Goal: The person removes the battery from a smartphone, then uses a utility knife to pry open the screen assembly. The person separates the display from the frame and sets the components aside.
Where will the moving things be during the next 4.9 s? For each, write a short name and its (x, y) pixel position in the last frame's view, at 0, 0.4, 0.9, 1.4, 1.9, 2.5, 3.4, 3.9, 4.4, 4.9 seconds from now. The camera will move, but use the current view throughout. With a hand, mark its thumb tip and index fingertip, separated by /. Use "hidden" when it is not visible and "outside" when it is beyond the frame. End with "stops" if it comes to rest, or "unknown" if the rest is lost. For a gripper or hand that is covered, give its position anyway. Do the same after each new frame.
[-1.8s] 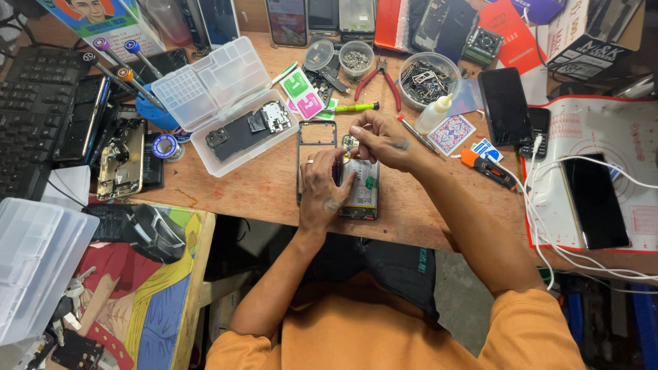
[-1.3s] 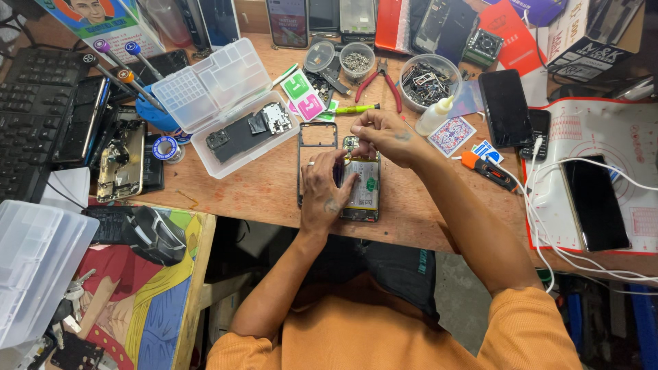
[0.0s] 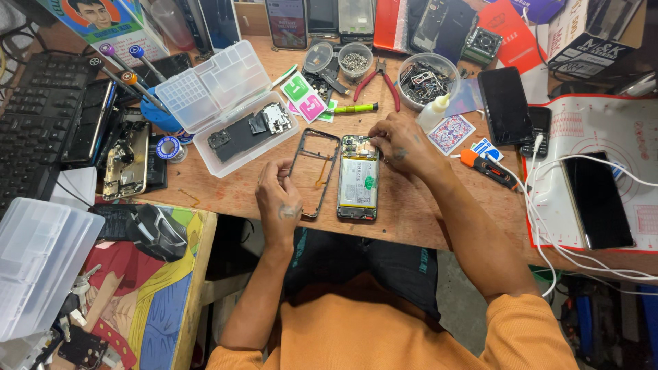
black phone midframe with orange flex cable: (311, 175) (310, 195) (310, 197) (259, 123) (252, 126) (249, 134) stops
left hand: (285, 178)/(290, 163) (274, 163)/(279, 146) (329, 224)/(308, 175) (281, 149)/(245, 111) (273, 146)/(248, 113) (372, 199)/(339, 160) (363, 169)/(339, 150) (354, 155)/(358, 151) (356, 155)/(357, 148) (358, 159)/(359, 154)
right hand: (373, 141)/(374, 135) (373, 142)/(374, 136) (373, 141)/(373, 136) (374, 142)/(374, 135) (374, 141)/(375, 135) (371, 157)/(378, 137) (375, 137)/(377, 126) (385, 141)/(389, 139) (381, 153)/(378, 147) (375, 156)/(382, 149)

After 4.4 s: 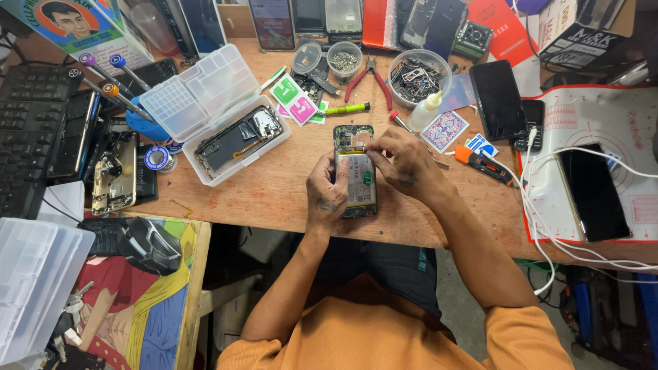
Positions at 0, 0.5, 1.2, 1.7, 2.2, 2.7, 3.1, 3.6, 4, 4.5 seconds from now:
opened smartphone body: (356, 172) (356, 174) (354, 175) (347, 167) (346, 165) (346, 163) (344, 164) (341, 166) (325, 160) (329, 161)
silver battery with green pull tab: (358, 180) (359, 182) (357, 183) (350, 175) (350, 172) (349, 171) (345, 171) (343, 173) (330, 166) (334, 168)
left hand: (346, 158)/(348, 150) (349, 161)/(350, 155) (344, 161)/(348, 156) (328, 159)/(336, 147) (331, 161)/(334, 142) (336, 178)/(331, 140) (332, 171)/(331, 142) (344, 169)/(329, 138) (333, 165)/(312, 146) (337, 167)/(314, 151)
right hand: (372, 154)/(369, 148) (366, 158)/(373, 150) (363, 154)/(373, 151) (360, 173)/(369, 151) (366, 161)/(364, 147) (365, 159)/(365, 147) (357, 171)/(356, 166) (362, 167)/(364, 165) (345, 185)/(357, 164) (356, 162)/(362, 161)

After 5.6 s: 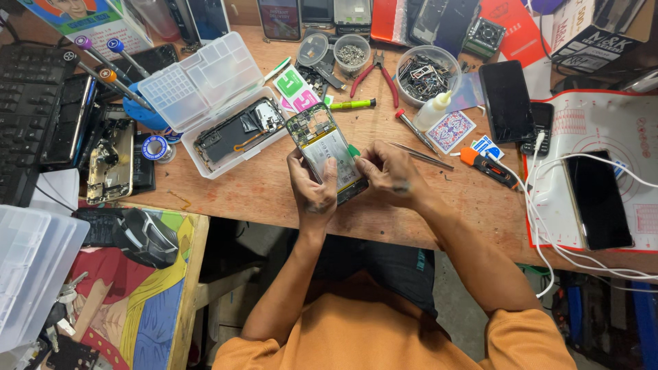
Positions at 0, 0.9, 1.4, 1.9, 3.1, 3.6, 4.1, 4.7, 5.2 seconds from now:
opened smartphone body: (327, 153) (335, 163) (331, 160) (332, 161) (332, 167) (334, 169) (336, 171) (338, 172) (335, 166)
silver battery with green pull tab: (332, 160) (338, 171) (335, 168) (337, 170) (337, 176) stops
left hand: (333, 160)/(313, 146) (339, 162)/(333, 145) (336, 158)/(331, 143) (330, 170)/(348, 147) (334, 163)/(346, 151) (349, 169)/(351, 158) (356, 176)/(354, 162) (359, 178)/(358, 166) (344, 164)/(352, 153)
right hand: (358, 164)/(366, 166) (361, 152)/(362, 154) (357, 161)/(357, 158) (360, 162)/(357, 160) (356, 171)/(364, 166) (355, 173)/(360, 171) (356, 177)/(364, 175) (358, 179)/(365, 179) (354, 179)/(376, 176)

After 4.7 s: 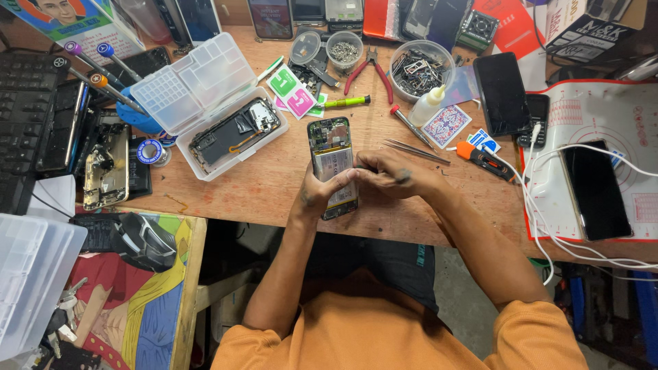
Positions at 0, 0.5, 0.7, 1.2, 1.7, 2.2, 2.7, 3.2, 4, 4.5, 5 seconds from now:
opened smartphone body: (333, 168) (330, 162) (332, 164) (337, 168) (339, 169) (339, 167) (334, 163) (326, 158) (319, 159) (322, 161) (328, 159)
silver battery with green pull tab: (335, 176) (334, 172) (335, 173) (339, 179) (341, 179) (343, 177) (342, 175) (342, 170) (347, 170) (349, 170) (358, 169)
left hand: (353, 173)/(353, 162) (338, 160)/(346, 149) (334, 158)/(345, 149) (352, 169)/(351, 158) (356, 172)/(355, 163) (357, 170)/(356, 156) (331, 153)/(353, 147) (305, 148)/(338, 147) (303, 157)/(325, 143) (311, 159)/(327, 135) (321, 163)/(323, 131)
right hand: (354, 174)/(361, 175) (349, 175)/(371, 172) (347, 180)/(375, 172) (355, 178)/(358, 180) (357, 179)/(367, 185) (361, 178)/(370, 185) (361, 175)/(351, 178) (352, 178)/(353, 154) (344, 168)/(344, 144) (345, 169)/(343, 137) (352, 168)/(350, 134)

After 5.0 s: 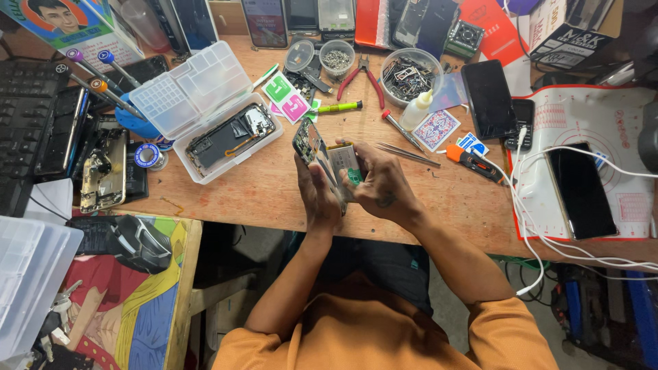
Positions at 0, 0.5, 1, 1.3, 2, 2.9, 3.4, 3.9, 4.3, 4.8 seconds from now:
opened smartphone body: (319, 165) (325, 165) (316, 167) (313, 165) (327, 168) (322, 167) (308, 163) (296, 169) (270, 165) (292, 170)
silver battery with green pull tab: (347, 173) (349, 171) (369, 156) (371, 168) (360, 169) stops
left hand: (312, 169)/(314, 138) (317, 158)/(327, 147) (289, 154)/(325, 149) (277, 155)/(328, 142) (302, 157)/(331, 154) (302, 152)/(330, 153) (290, 151)/(311, 145) (265, 159)/(308, 152) (236, 163)/(283, 147) (249, 159)/(302, 148)
right hand: (343, 173)/(341, 140) (342, 174)/(341, 135) (366, 157)/(372, 142) (366, 169)/(379, 152) (338, 199)/(331, 189) (336, 195)/(334, 180) (335, 191)/(332, 182) (347, 177)/(345, 160) (338, 191)/(337, 184) (342, 178)/(331, 169)

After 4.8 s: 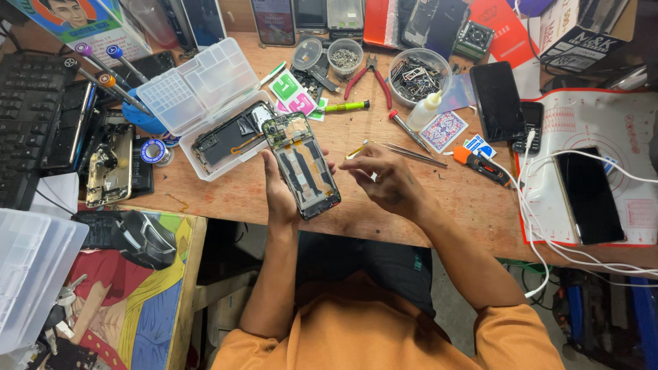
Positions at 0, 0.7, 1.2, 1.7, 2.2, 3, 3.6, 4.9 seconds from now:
opened smartphone body: (301, 165) (301, 167) (288, 161) (322, 167) (333, 168) (334, 170) (335, 175) (335, 176)
left hand: (258, 153)/(311, 143) (262, 152)/(311, 149) (243, 146)/(296, 138) (290, 150)/(325, 153) (299, 149)/(333, 153) (307, 156)/(332, 153) (310, 155)/(338, 156) (308, 156)/(324, 153)
right hand: (351, 174)/(341, 165) (358, 174)/(350, 166) (350, 251)/(349, 241) (338, 181)/(341, 170) (349, 164)/(361, 142) (319, 175)/(330, 171) (327, 173)/(337, 172) (334, 179)/(342, 177)

